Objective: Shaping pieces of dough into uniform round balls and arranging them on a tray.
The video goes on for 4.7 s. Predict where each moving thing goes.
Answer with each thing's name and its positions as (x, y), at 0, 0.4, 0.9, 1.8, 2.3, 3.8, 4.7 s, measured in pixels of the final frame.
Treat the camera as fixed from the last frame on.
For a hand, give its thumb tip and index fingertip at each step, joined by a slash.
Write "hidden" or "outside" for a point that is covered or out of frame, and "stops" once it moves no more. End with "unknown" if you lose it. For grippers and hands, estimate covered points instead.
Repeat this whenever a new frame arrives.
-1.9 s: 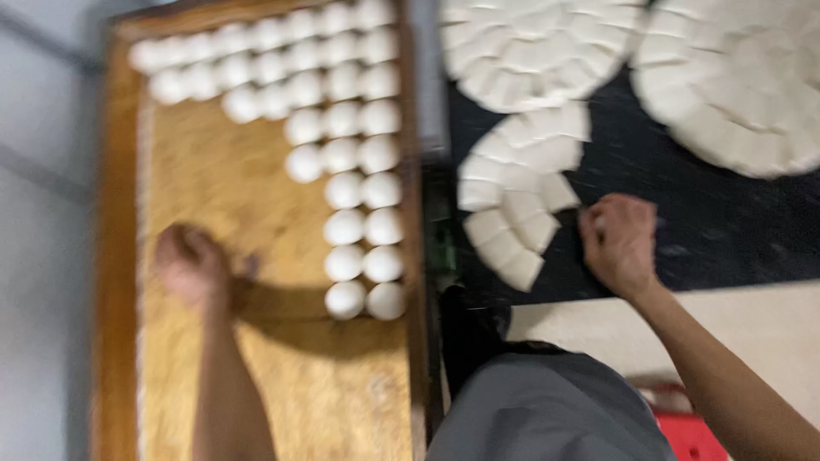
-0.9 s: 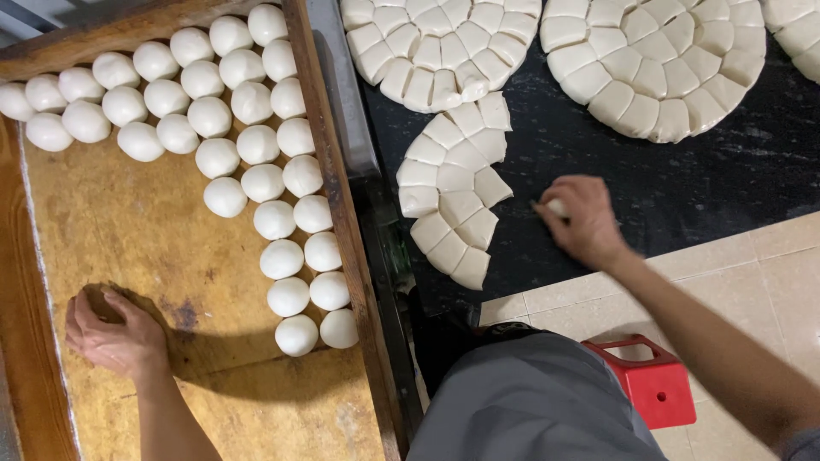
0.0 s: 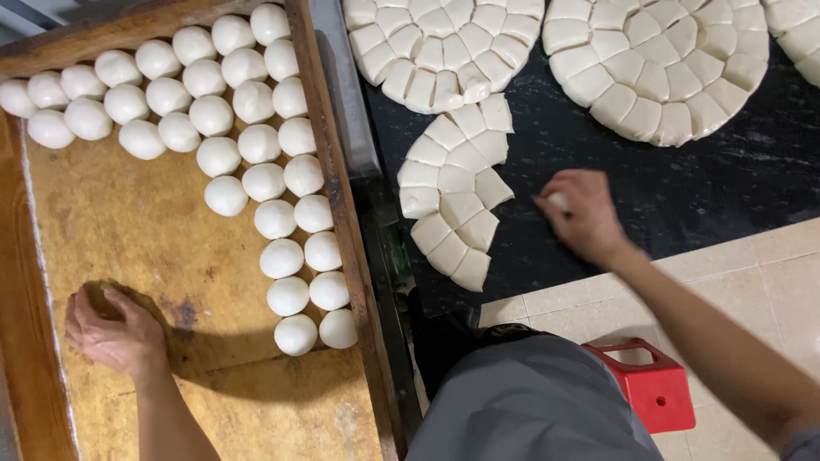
white dough piece: (559, 202) (557, 172) (307, 100) (31, 126) (45, 128) stops
white dough piece: (493, 188) (493, 188) (493, 188) (493, 188) (493, 188) (562, 156) (550, 201)
left hand: (107, 300)/(86, 296) (85, 289)/(57, 289) (89, 296)/(58, 296) (91, 294)/(54, 292) (98, 293)/(59, 290) (113, 221)/(96, 214) (238, 105)/(227, 65)
right hand: (539, 193)/(550, 186) (531, 186)/(556, 162) (286, 137)/(266, 89) (29, 151)/outside (88, 103)/(74, 85) (542, 156)/(560, 155) (535, 191)/(548, 188)

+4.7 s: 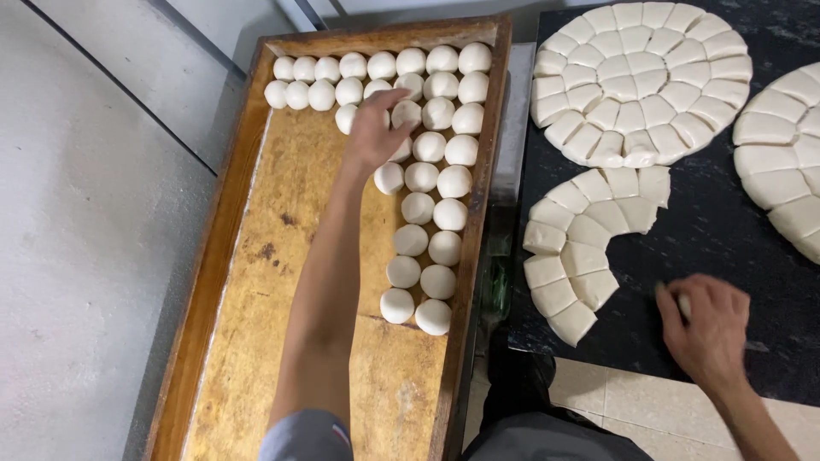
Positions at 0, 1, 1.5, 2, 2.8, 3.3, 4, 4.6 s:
white dough piece: (685, 305) (726, 321) (757, 274) (695, 266) (329, 142) stops
white dough piece: (594, 288) (594, 288) (594, 288) (594, 288) (594, 288) (594, 288) (784, 330) (718, 348)
left hand: (409, 128)/(413, 96) (283, 233)/(275, 224) (281, 234)/(269, 228) (283, 233)/(268, 224) (283, 235)/(266, 225) (296, 234)/(287, 225) stops
right hand: (669, 288)/(687, 290) (700, 311)/(718, 309) (731, 258)/(750, 260) (670, 275)/(691, 250) (323, 142)/(303, 92) (663, 255)/(668, 251) (779, 317)/(812, 315) (693, 342)/(715, 337)

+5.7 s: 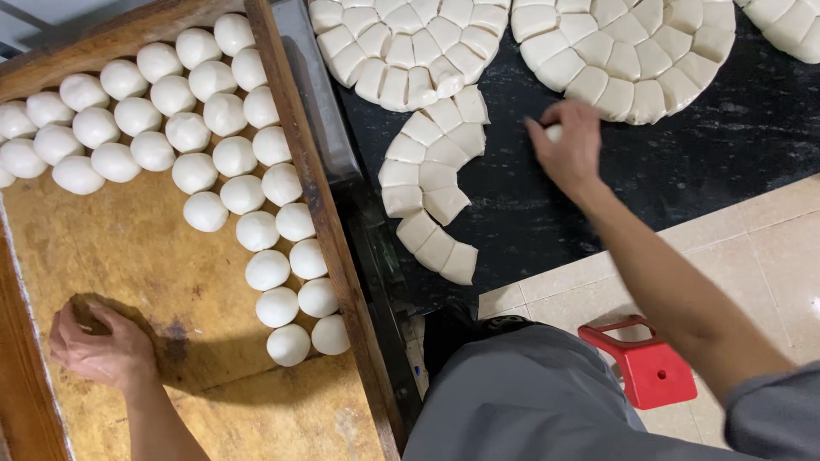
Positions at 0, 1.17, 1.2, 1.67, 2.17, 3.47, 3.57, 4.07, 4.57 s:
white dough piece: (553, 133) (558, 169) (561, 170) (158, 161) (55, 180) stops
white dough piece: (471, 105) (471, 105) (471, 105) (471, 105) hidden (559, 158) (571, 168) (580, 173) (570, 161)
left hand: (96, 321)/(75, 311) (84, 310)/(61, 305) (83, 309)/(59, 304) (73, 317)/(41, 318) (79, 312)/(48, 311) (125, 276)/(107, 275) (121, 284)/(101, 284) (121, 310)/(104, 302) (123, 314)/(103, 306)
right hand: (530, 127)/(545, 130) (534, 184)/(558, 151) (541, 187)/(564, 153) (134, 208)/(84, 165) (10, 191)/outside (558, 159)/(565, 146) (557, 157)/(567, 150) (557, 168)/(572, 159) (548, 156)/(561, 156)

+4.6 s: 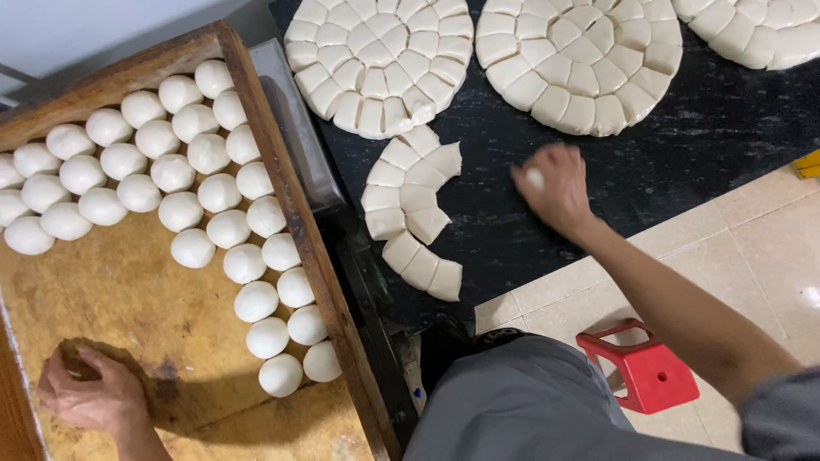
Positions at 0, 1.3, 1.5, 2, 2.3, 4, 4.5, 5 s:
white dough piece: (534, 178) (513, 219) (508, 143) (495, 169) (507, 176) hidden hidden hidden
white dough piece: hidden hidden hidden hidden hidden (669, 75) (699, 86) (547, 181)
left hand: (88, 365)/(67, 358) (74, 362)/(56, 362) (73, 364)/(53, 359) (57, 363)/(41, 355) (44, 363)/(12, 366) unknown
right hand: (511, 175)/(523, 174) (491, 212)/(501, 203) (480, 148)/(497, 146) (465, 171)/(481, 164) (484, 194)/(492, 164) (675, 77)/(659, 93) (691, 83)/(713, 89) (529, 174)/(551, 161)

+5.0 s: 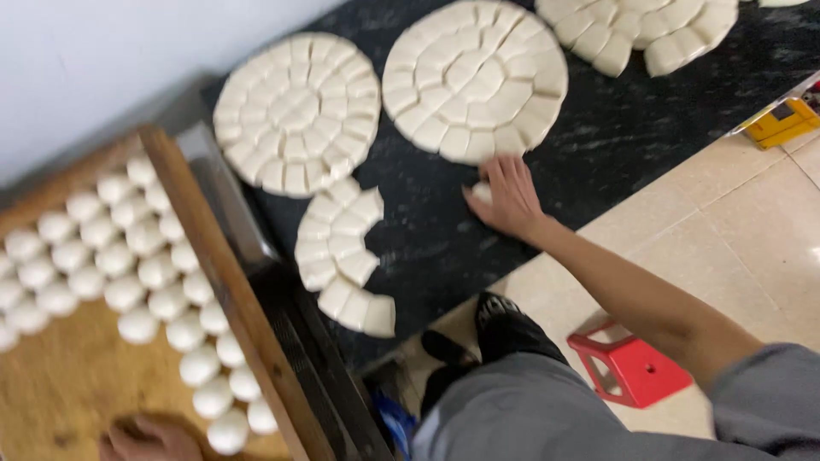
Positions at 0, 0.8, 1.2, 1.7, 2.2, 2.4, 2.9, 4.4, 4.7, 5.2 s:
white dough piece: (483, 193) (442, 233) (423, 252) (429, 257) (440, 258) (443, 186) (387, 223) (92, 307) stops
white dough piece: (368, 206) (368, 206) (368, 206) (368, 206) (368, 206) (368, 206) (368, 206) (357, 202) (454, 196) (430, 245)
left hand: (143, 418)/(120, 425) (142, 432)/(116, 432) (135, 428)/(109, 431) (134, 428)/(108, 432) (130, 429)/(104, 433) (133, 432)/(108, 434) (123, 447)/(91, 450) (135, 428)/(111, 428) (137, 423)/(111, 422) (145, 419)/(123, 416)
right hand: (465, 189)/(483, 174) (441, 267)/(448, 259) (402, 267)/(413, 260) (407, 267)/(416, 259) (414, 264)/(421, 258) (415, 200)/(425, 196) (374, 254)/(366, 221) (343, 209)/(360, 203) (443, 190)/(460, 152) (414, 248)/(424, 239)

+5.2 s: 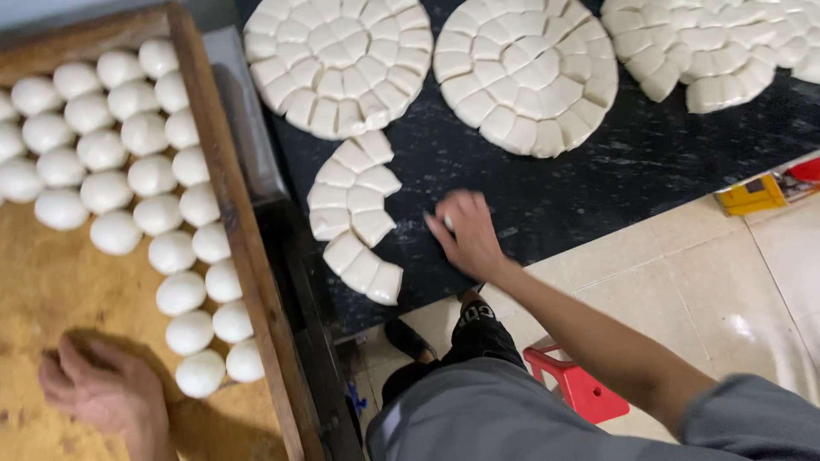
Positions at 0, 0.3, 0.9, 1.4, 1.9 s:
white dough piece: (448, 223) (459, 174) (426, 198) (423, 204) (430, 214)
right hand: (429, 224)/(441, 217) (432, 174)/(453, 170) (403, 198)/(422, 190) (399, 207)/(412, 202) (408, 213)/(419, 208)

